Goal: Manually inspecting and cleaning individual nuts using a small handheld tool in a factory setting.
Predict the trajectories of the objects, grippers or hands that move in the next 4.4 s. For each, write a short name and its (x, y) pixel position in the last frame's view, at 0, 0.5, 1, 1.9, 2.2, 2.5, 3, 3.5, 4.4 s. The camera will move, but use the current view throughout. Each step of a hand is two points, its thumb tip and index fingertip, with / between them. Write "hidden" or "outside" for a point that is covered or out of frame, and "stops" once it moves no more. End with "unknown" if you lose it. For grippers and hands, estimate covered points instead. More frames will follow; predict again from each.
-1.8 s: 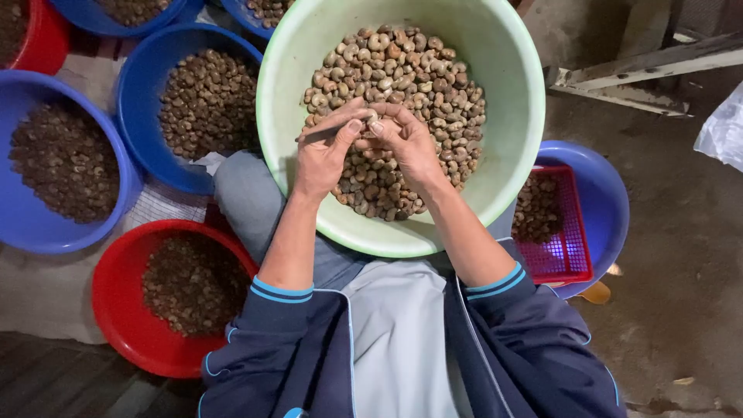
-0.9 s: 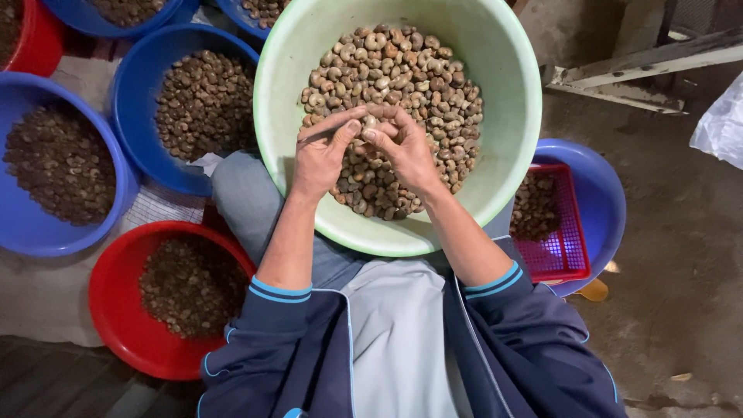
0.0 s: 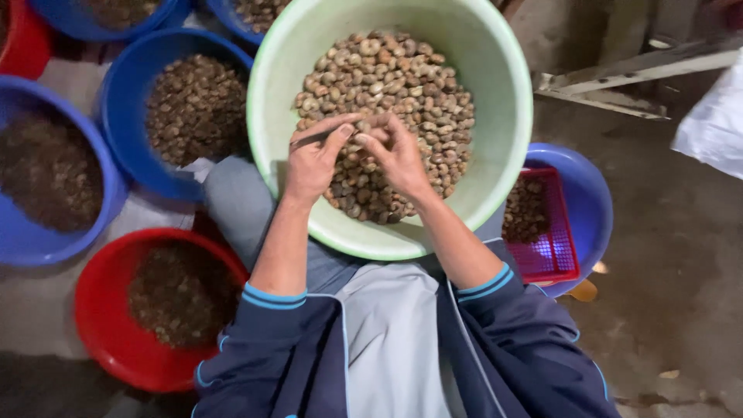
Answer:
left hand: (349, 125)/(359, 117) (357, 130)/(365, 122) (356, 130)/(360, 121) (335, 123)/(343, 119) (337, 125)/(345, 117) (339, 128)/(346, 119) (340, 131)/(344, 125) (345, 125)/(356, 114) (350, 131)/(357, 122)
right hand: (363, 139)/(367, 124) (366, 131)/(366, 113) (366, 132)/(366, 113) (548, 164)/(554, 156) (542, 188)/(558, 184) (512, 132)/(517, 118) (430, 132)/(431, 130) (369, 134)/(369, 115) (359, 143)/(364, 113)

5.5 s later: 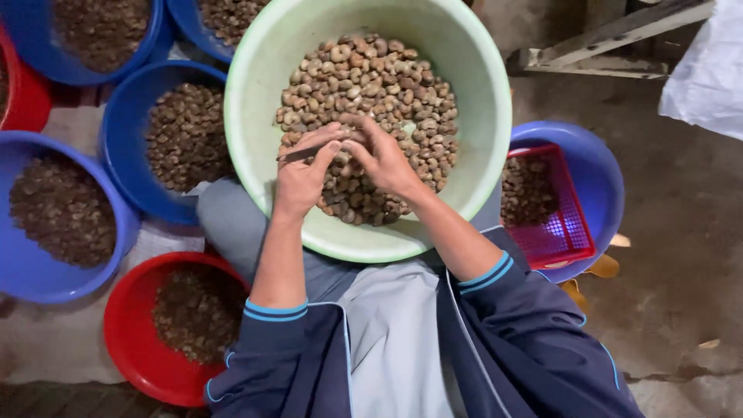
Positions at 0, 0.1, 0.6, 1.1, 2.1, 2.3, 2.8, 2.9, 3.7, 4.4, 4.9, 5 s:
cashew nut: (346, 134) (348, 134) (425, 120) hidden hidden hidden hidden hidden hidden hidden hidden hidden
left hand: (337, 142)/(341, 133) (336, 141)/(343, 130) (329, 136)/(337, 130) (323, 141)/(323, 129) (328, 141)/(327, 128) (332, 142)/(339, 136) (330, 143)/(340, 132) (330, 143)/(340, 132) (345, 139)/(351, 131) (342, 141)/(346, 132) stops
right hand: (348, 146)/(340, 118) (353, 141)/(343, 117) (427, 121)/(428, 95) (528, 179)/(541, 169) (388, 161)/(376, 147) (361, 145)/(356, 131) (351, 147)/(348, 124) (349, 150)/(348, 125) (361, 146)/(356, 124) (355, 147)/(350, 126) (374, 136)/(366, 128) (398, 124)/(388, 117)

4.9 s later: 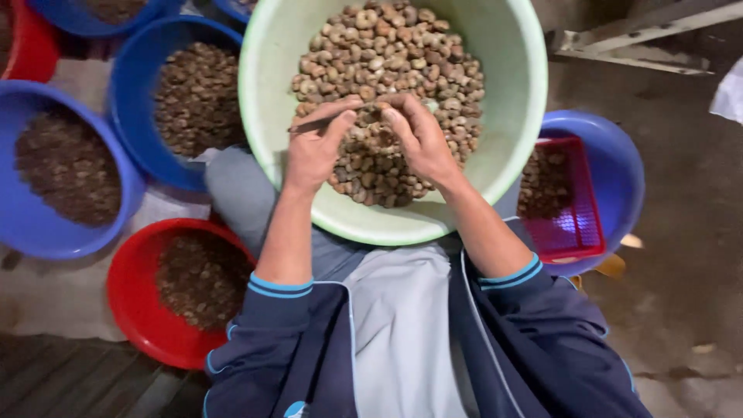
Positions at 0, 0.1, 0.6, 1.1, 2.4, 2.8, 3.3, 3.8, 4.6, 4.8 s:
cashew nut: hidden hidden hidden hidden (365, 110) (365, 112) (368, 114) (372, 117) (374, 111) (423, 104)
left hand: (355, 115)/(360, 107) (350, 114)/(357, 106) (343, 112)/(347, 106) (345, 118)/(344, 101) (345, 113)/(356, 98) (350, 115)/(357, 104) (355, 110)/(359, 101) (359, 113)/(366, 105) (355, 112)/(363, 102) (344, 110)/(351, 103)
right hand: (390, 113)/(382, 104) (418, 103)/(408, 93) (564, 162)/(569, 163) (491, 124)/(492, 105) (369, 119)/(369, 93) (368, 121)/(368, 94) (362, 125)/(365, 97) (367, 129)/(372, 104) (384, 114)/(372, 105) (428, 104)/(416, 96)

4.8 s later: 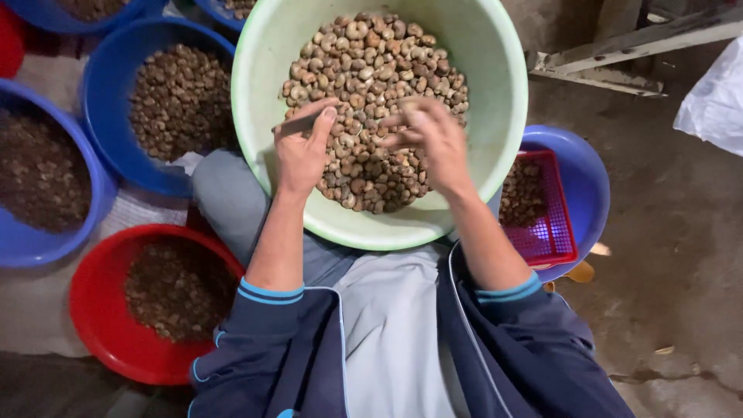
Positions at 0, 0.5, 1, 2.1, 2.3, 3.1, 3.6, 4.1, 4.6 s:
left hand: (331, 114)/(339, 107) (319, 113)/(321, 99) (313, 108)/(312, 94) (325, 115)/(333, 104) (330, 115)/(339, 106) (333, 120)/(342, 110) (338, 118)/(343, 111) stops
right hand: (413, 109)/(402, 102) (527, 184)/(526, 182) (519, 136)/(522, 115) (359, 113)/(345, 108) (356, 120)/(344, 106) (352, 124)/(349, 101) (351, 127)/(353, 102) (353, 123)/(352, 98) (343, 134)/(348, 108)

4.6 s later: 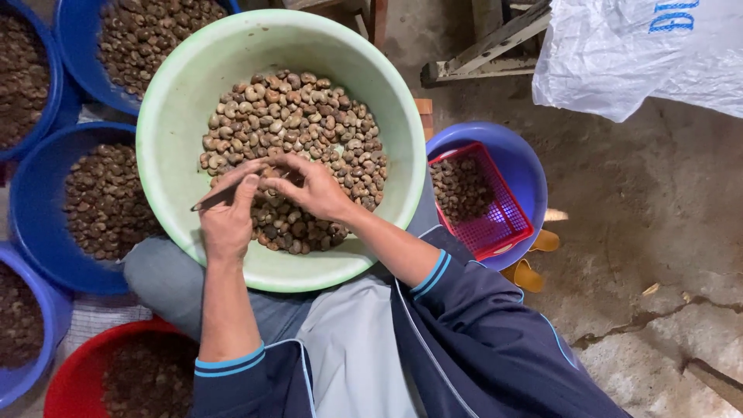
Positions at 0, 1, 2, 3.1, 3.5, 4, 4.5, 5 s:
small dark knife: (222, 195) (224, 198) (184, 205) (221, 200) stops
left hand: (258, 177)/(261, 169) (252, 178)/(259, 166) (205, 183)/(201, 170) (235, 182)/(240, 166) (240, 185)/(248, 171) (236, 186)/(244, 174) (240, 186)/(247, 173) (247, 186)/(251, 173)
right hand: (270, 186)/(268, 161) (280, 178)/(273, 159) (465, 140)/(467, 129) (271, 166)/(261, 159) (268, 176)/(254, 157) (263, 186)/(256, 163) (263, 189)/(263, 165) (263, 184)/(256, 170)

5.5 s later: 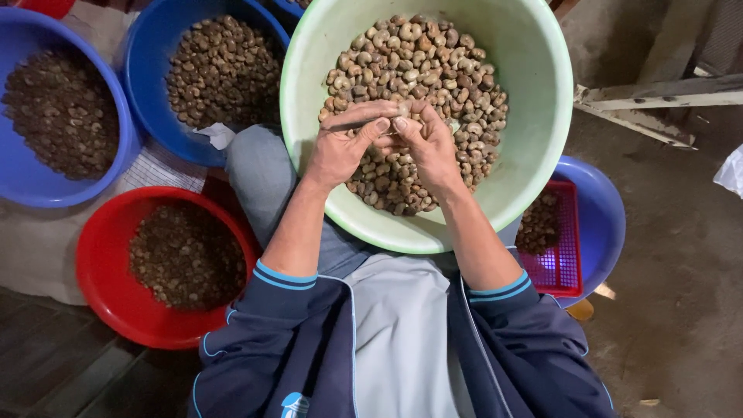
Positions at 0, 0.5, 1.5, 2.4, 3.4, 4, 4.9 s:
small dark knife: (353, 127) (346, 115) (319, 106) (325, 105) (356, 121) (355, 121) (359, 126)
left hand: (381, 120)/(393, 106) (373, 106)/(381, 99) (350, 93)/(351, 79) (353, 94)/(356, 81) (385, 115)/(396, 105) (385, 114)/(397, 106) (388, 118)/(401, 111)
right hand: (402, 120)/(402, 108) (468, 119)/(468, 114) (432, 147)/(430, 129) (363, 159)/(367, 145) (399, 121)/(403, 98) (392, 126)/(406, 105) (390, 123)/(403, 101)

